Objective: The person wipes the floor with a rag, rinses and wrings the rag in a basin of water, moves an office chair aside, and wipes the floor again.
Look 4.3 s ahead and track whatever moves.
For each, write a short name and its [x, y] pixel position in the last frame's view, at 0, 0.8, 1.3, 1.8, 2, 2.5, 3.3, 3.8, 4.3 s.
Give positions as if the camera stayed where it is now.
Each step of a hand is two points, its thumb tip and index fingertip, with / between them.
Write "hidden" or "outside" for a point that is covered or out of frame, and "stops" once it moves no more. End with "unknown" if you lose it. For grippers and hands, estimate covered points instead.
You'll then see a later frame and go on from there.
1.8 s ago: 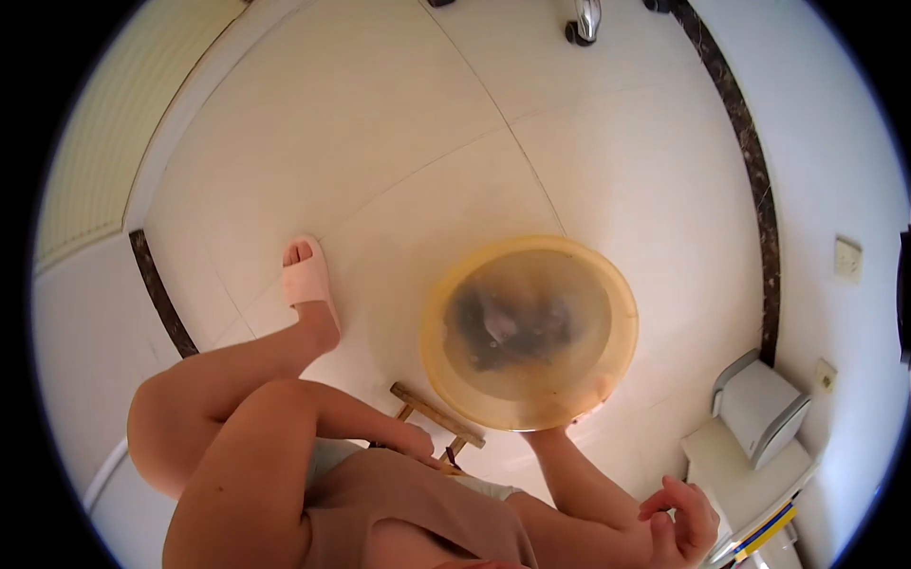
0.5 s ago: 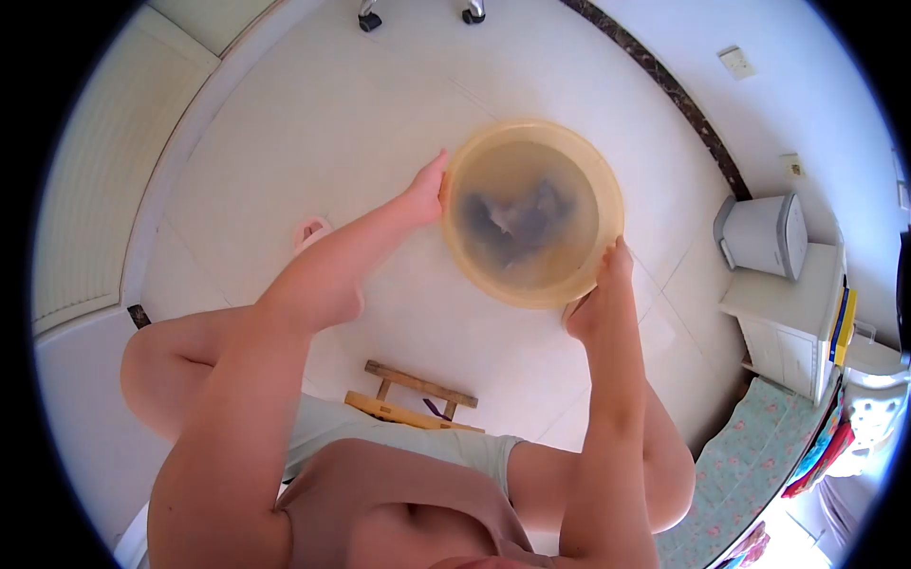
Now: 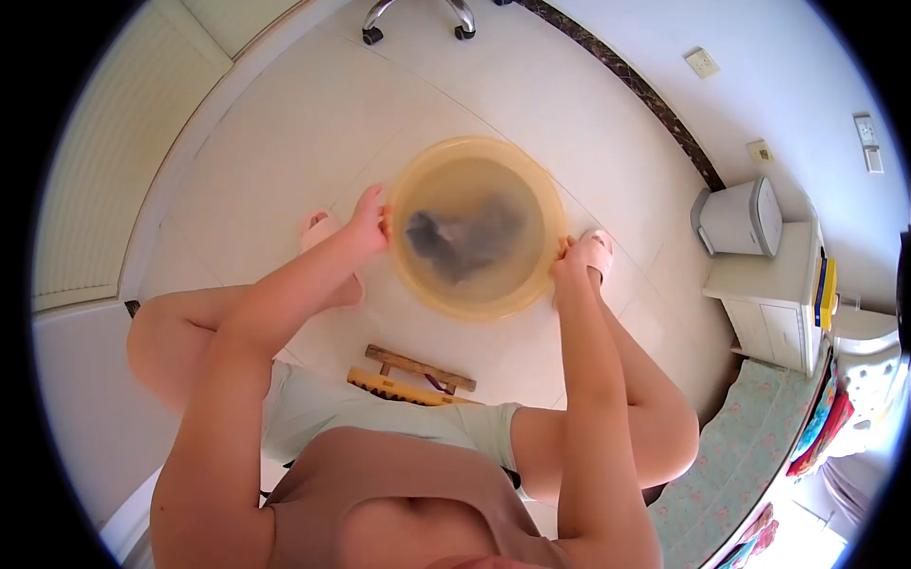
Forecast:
yellow plastic basin: [475, 228] [420, 270] stops
blue and gray checkered rag: [464, 239] [464, 239] [464, 239] [419, 272] [422, 284] [420, 288] [430, 273] [429, 282] [430, 268]
left hand: [379, 185]/[396, 206] [337, 254]/[357, 258] [354, 266]/[359, 266] [380, 299]/[385, 294] [384, 294]/[383, 290] [366, 312]/[365, 308] [403, 242]/[390, 241] [421, 256]/[399, 241] [401, 254]/[389, 256]
right hand: [575, 238]/[564, 236] [510, 253]/[505, 259] [405, 331]/[407, 311] [404, 319]/[414, 295] [422, 317]/[427, 299] [460, 315]/[456, 312] [456, 254]/[473, 252] [449, 254]/[460, 245] [465, 244]/[474, 251]

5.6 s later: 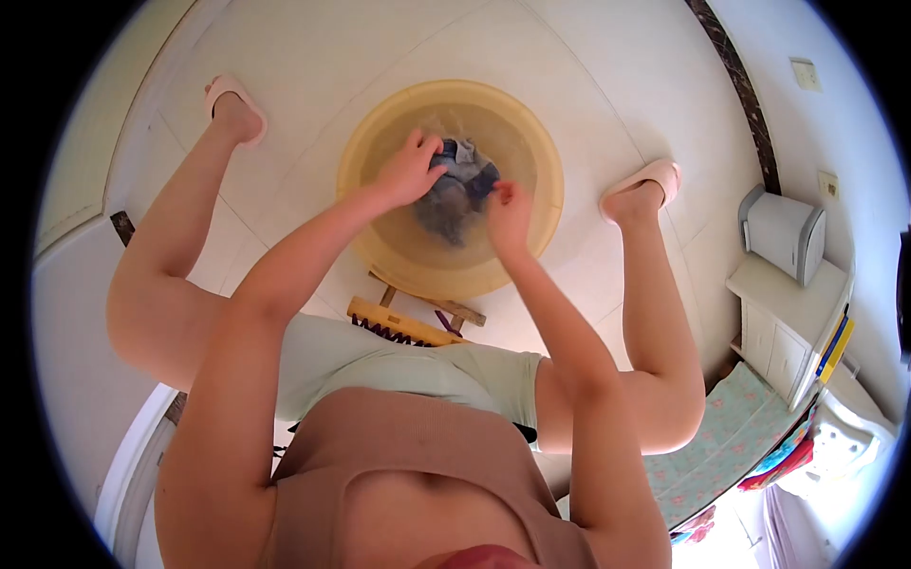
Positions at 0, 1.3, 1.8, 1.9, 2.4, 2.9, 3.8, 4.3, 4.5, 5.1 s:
blue and gray checkered rag: [457, 188] [459, 210] [451, 214] [455, 208] [474, 236] [449, 226] [464, 222] [456, 223] [461, 224] [471, 219]
left hand: [434, 168]/[444, 142] [439, 179]/[427, 182] [436, 235]/[459, 193] [438, 221]/[461, 185] [459, 250]/[472, 224] [461, 212]/[465, 213] [454, 210]/[480, 207] [474, 221]/[473, 227] [476, 228]/[472, 227] [476, 245]/[475, 237]
right hand: [488, 193]/[499, 178] [484, 188]/[471, 186] [463, 199]/[486, 193] [465, 199]/[494, 196] [478, 202]/[447, 199] [456, 215]/[452, 209] [494, 171]/[471, 174] [435, 193]/[444, 190] [445, 202]/[456, 194] [467, 160]/[452, 186]

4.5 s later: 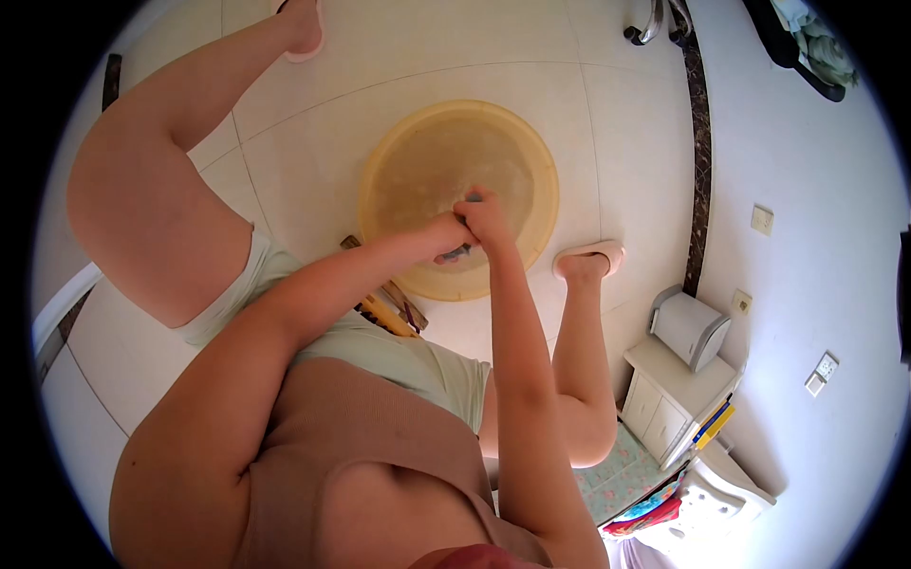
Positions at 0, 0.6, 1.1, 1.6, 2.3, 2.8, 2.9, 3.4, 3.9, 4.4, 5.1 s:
blue and gray checkered rag: [464, 232] [478, 231] [491, 242] [480, 244] [459, 236] [473, 243] [476, 237] [470, 236] [476, 237] [567, 322] [612, 290]
left hand: [481, 241]/[474, 238] [481, 255]/[478, 248] [507, 240]/[508, 249] [494, 258]/[487, 247] [466, 251]/[452, 233] [464, 258]/[459, 242] [466, 263]/[464, 245] [469, 200]/[483, 214] [448, 172]/[451, 196] [638, 248]/[615, 261] [578, 322]/[648, 233]
right hand: [458, 208]/[467, 205] [497, 183]/[466, 196] [526, 186]/[506, 179] [490, 193]/[481, 192] [478, 207]/[475, 206] [485, 210]/[480, 214] [485, 212]/[486, 219] [493, 251]/[499, 224] [522, 261]/[514, 233] [552, 368]/[598, 275] [638, 305]/[638, 226]

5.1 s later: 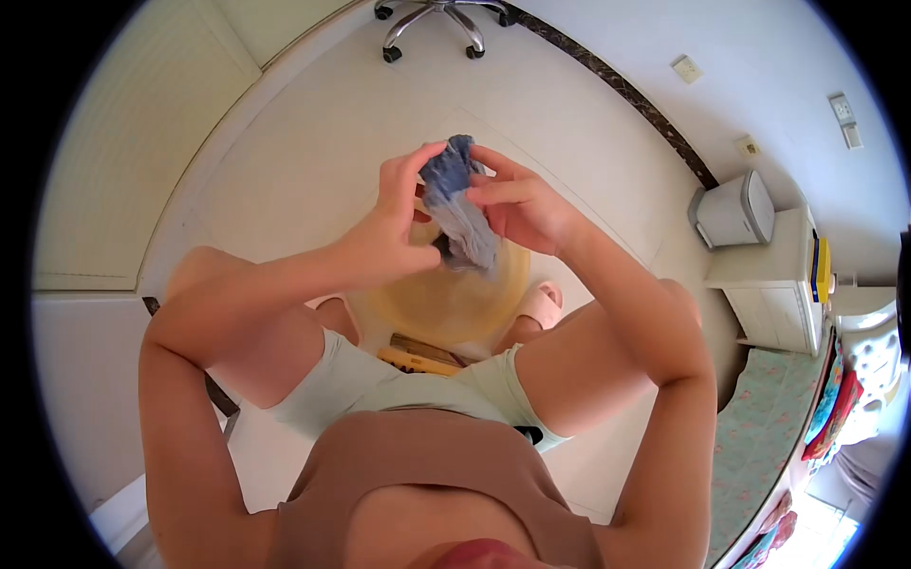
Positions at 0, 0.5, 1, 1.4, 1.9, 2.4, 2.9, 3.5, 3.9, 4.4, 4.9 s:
blue and gray checkered rag: [458, 205] [448, 203] [420, 201] [435, 230] [436, 196] [392, 244] [425, 239] [443, 193] [535, 166] [627, 200] [585, 211]
left hand: [452, 240]/[437, 157] [431, 219]/[448, 177] [420, 193]/[429, 176] [417, 219]/[433, 206] [406, 181]/[419, 168] [405, 231]/[396, 236] [396, 215]/[381, 208] [350, 207]/[332, 184] [496, 125]/[463, 121] [596, 218]/[584, 222] [571, 208]/[580, 189]
right hand: [471, 195]/[451, 161] [469, 146]/[438, 160] [441, 208]/[439, 187] [463, 225]/[470, 211] [495, 193]/[503, 181] [466, 236]/[461, 190] [492, 222]/[481, 209] [581, 186]/[566, 177] [668, 148]/[657, 137] [642, 130]/[634, 123] [609, 211]/[613, 204]

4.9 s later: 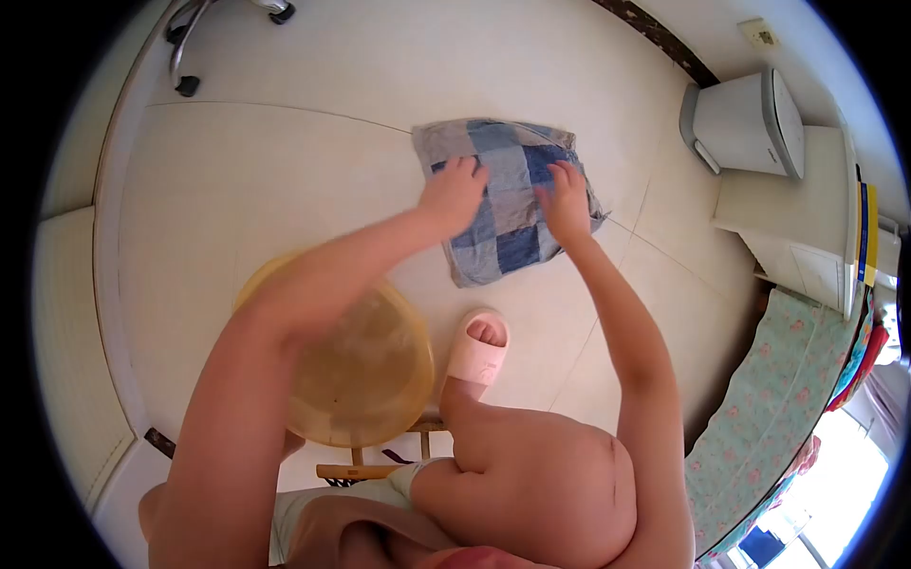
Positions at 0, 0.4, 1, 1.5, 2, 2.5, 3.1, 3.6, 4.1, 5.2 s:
blue and gray checkered rag: [505, 198] [500, 197] [498, 185] [502, 194] [516, 186] [498, 185] [300, 201] [301, 186] [310, 110] [248, 186]
left hand: [478, 204]/[485, 166] [452, 212]/[472, 154] [451, 211]/[472, 152] [543, 133]/[551, 124] [539, 134]/[547, 121] [449, 216]/[451, 195] [274, 259]/[258, 251] [297, 217]/[257, 185] [317, 138]/[279, 116] [247, 228]/[225, 186]
right hand: [546, 183]/[552, 168] [561, 146]/[558, 139] [556, 111]/[555, 105] [540, 189]/[567, 167] [555, 218]/[599, 203] [498, 176]/[550, 121] [283, 215]/[312, 137] [290, 160]/[343, 98] [298, 105]/[286, 50] [253, 162]/[285, 110]

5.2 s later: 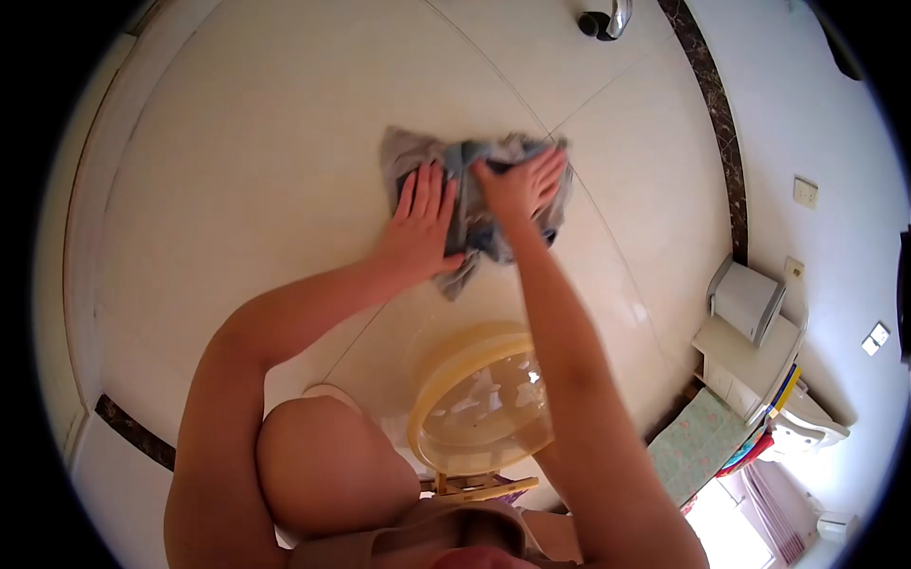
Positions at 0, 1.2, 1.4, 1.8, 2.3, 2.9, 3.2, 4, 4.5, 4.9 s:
blue and gray checkered rag: [473, 199] [328, 302] [311, 230] [256, 108] [272, 57] [284, 11] [275, 14] [258, 203] [298, 333] [216, 241]
left hand: [462, 257]/[449, 182] [334, 309]/[265, 294] [309, 229]/[236, 201] [251, 81]/[168, 98] [267, 28]/[211, 2] [273, 2]/outside [272, 1]/outside [249, 214]/[238, 174] [291, 347]/[272, 322] [255, 295]/[212, 259]
right hand: [473, 162]/[557, 149] [314, 285]/[396, 228] [300, 187]/[396, 125] [238, 75]/outside [275, 16]/outside outside outside [248, 224]/[247, 185] [281, 343]/[284, 301] [289, 291]/[281, 243]

